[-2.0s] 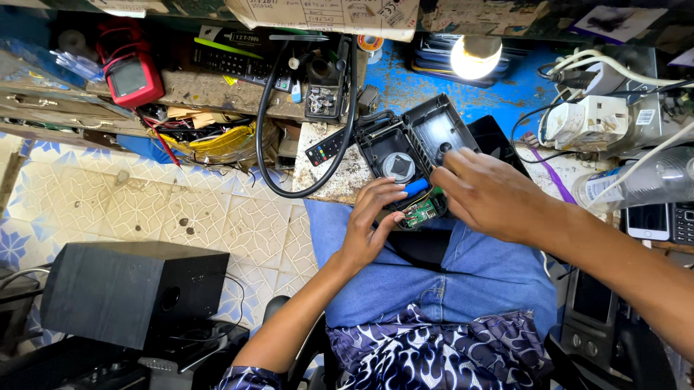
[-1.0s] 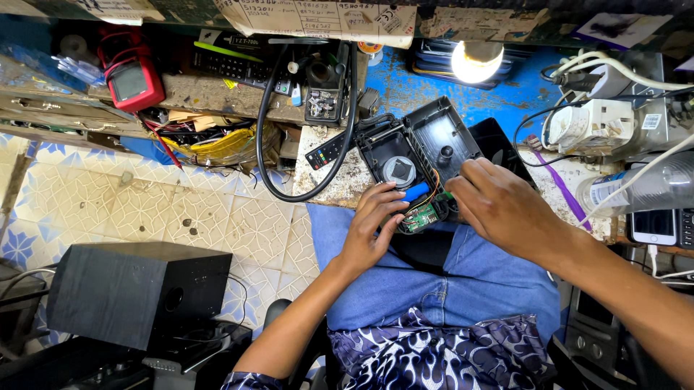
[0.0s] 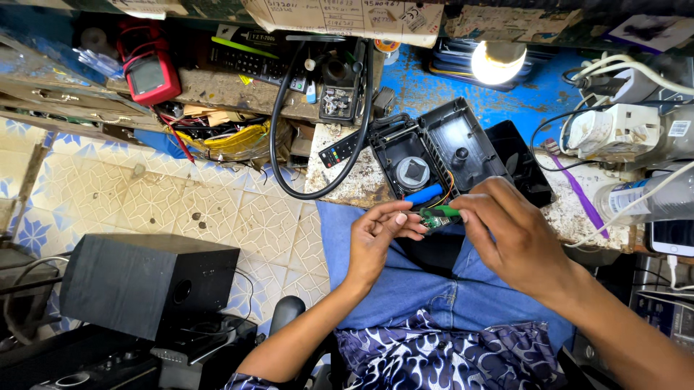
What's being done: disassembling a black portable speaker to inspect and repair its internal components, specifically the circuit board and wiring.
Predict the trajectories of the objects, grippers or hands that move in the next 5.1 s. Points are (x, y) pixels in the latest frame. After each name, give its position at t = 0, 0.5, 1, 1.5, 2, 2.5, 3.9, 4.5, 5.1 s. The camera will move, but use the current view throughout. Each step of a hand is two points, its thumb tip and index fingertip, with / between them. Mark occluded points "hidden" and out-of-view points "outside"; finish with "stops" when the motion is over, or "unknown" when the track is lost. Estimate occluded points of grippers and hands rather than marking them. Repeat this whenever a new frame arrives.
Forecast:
green-handled screwdriver: (447, 211) (463, 204) (457, 215) (435, 221) hidden hidden hidden hidden hidden
left hand: (404, 217)/(410, 206) (376, 191)/(379, 186) (375, 186)/(376, 174) (373, 188)/(375, 181) (396, 209)/(398, 204) (404, 224)/(422, 236) (409, 214)/(420, 228) stops
right hand: (465, 213)/(456, 205) (485, 206)/(473, 196) (472, 214)/(462, 204) (449, 225)/(447, 224) (443, 229)/(446, 224) (440, 224)/(443, 220) (432, 233)/(430, 230) (437, 225)/(447, 225) (447, 237)/(445, 235)

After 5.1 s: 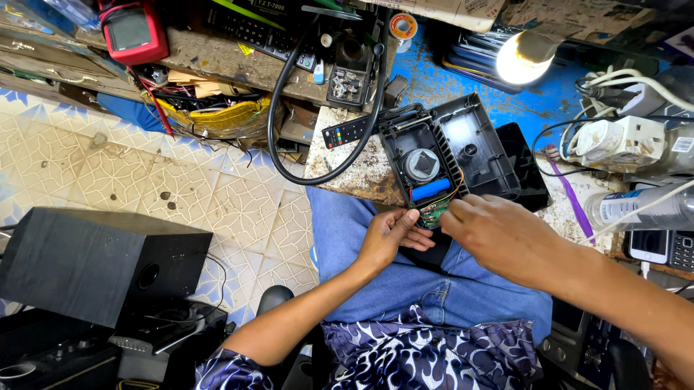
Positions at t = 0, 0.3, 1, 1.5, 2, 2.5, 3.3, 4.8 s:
right hand: (460, 235)/(457, 233) (454, 226)/(462, 226) (461, 230)/(445, 225) (448, 225)/(448, 210) (467, 235)/(456, 224) (442, 234)/(444, 229) (450, 232)/(455, 230) (468, 229)/(464, 221)

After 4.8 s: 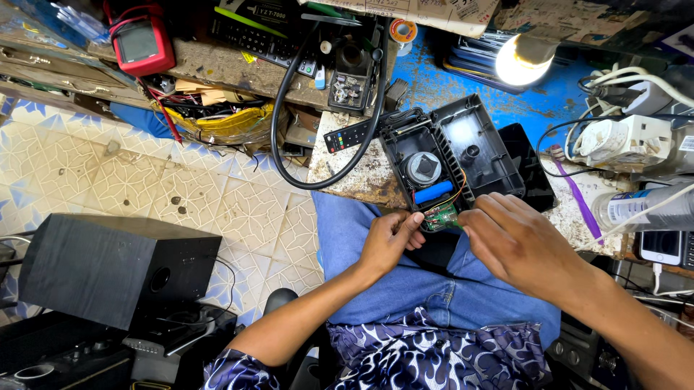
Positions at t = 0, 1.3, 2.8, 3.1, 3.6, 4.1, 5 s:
green-handled screwdriver: (453, 221) (539, 175) (489, 152) stops
left hand: (421, 214)/(421, 238) (385, 185)/(389, 177) (433, 235)/(425, 221) (429, 230)/(426, 221) (428, 227)/(428, 221) (427, 222)/(431, 216) (428, 223)/(437, 202)
right hand: (465, 231)/(461, 223) (558, 185)/(553, 172) (454, 211)/(454, 205) (458, 210)/(454, 203) (459, 205)/(457, 199) (463, 203)/(462, 204) (456, 196)/(454, 192)

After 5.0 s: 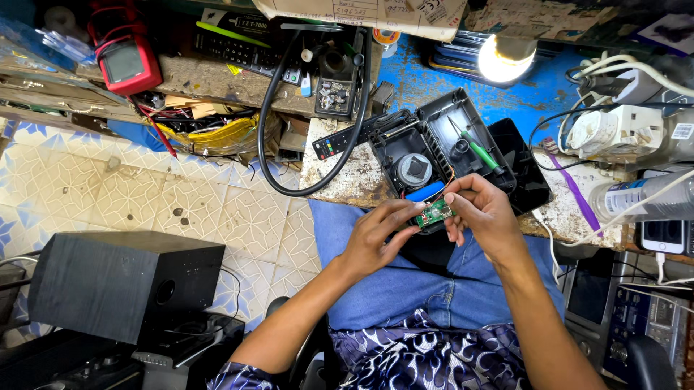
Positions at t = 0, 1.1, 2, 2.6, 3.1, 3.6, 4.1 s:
small green circuit board: (434, 212) (426, 204) (428, 203) (419, 199) (416, 194) stops
left hand: (419, 226)/(425, 205) (409, 215)/(405, 200) (414, 220)/(409, 189) (409, 213)/(405, 189) (405, 212)/(398, 188) stops
right hand: (447, 197)/(445, 193) (448, 202)/(439, 205) (447, 204)/(444, 217) (444, 215)/(440, 211) (436, 221)/(445, 220) stops

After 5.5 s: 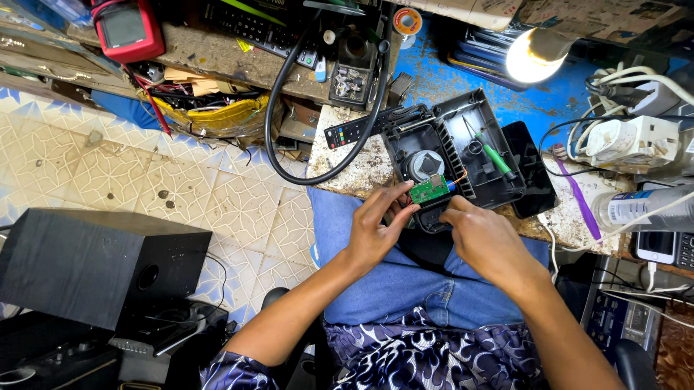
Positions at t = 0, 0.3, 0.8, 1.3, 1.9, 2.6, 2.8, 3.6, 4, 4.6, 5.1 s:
green-handled screwdriver: (491, 154) (491, 154) (491, 154) (531, 152) (489, 202) (499, 211) (496, 216) (489, 174) (494, 169) hidden hidden
left hand: (417, 208)/(411, 184) (416, 208)/(411, 184) (420, 209)/(416, 184) (421, 209)/(417, 182) (423, 210)/(423, 184) (437, 236)/(434, 199) (434, 232)/(439, 212) (426, 229)/(425, 217) (421, 218)/(420, 211) (409, 212)/(416, 209) (412, 213)/(414, 209)
right hand: (456, 228)/(447, 229) (452, 227)/(445, 229) (511, 173)/(522, 160) (556, 166)/(554, 159) (515, 193)/(502, 197) (548, 204)/(532, 207) (543, 210)/(527, 212) (498, 199)/(500, 180) (463, 153)/(464, 144) (376, 71)/(387, 64) (383, 59)/(387, 54)

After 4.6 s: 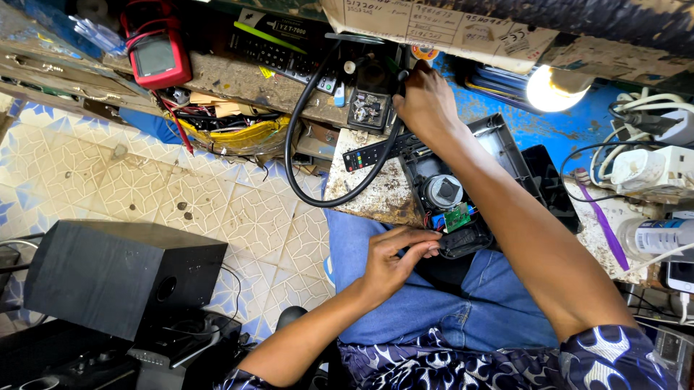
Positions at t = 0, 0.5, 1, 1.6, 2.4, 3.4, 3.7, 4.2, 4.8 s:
small green circuit board: (457, 217) (457, 217) (457, 217) (460, 218) (459, 241) (453, 254) (452, 249) stops
left hand: (431, 242)/(439, 239) (434, 242)/(436, 238) (426, 235)/(426, 227) (417, 224)/(429, 226) (439, 236)/(437, 248) (440, 241)/(436, 238) (434, 237)/(430, 236) stops
right hand: (396, 96)/(407, 89) (404, 88)/(408, 83) (496, 211)/(481, 200) (466, 226)/(456, 200) (466, 246)/(468, 254) (451, 265)/(454, 275) (451, 265)/(451, 269) (469, 239)/(458, 229) (462, 241)/(461, 232)

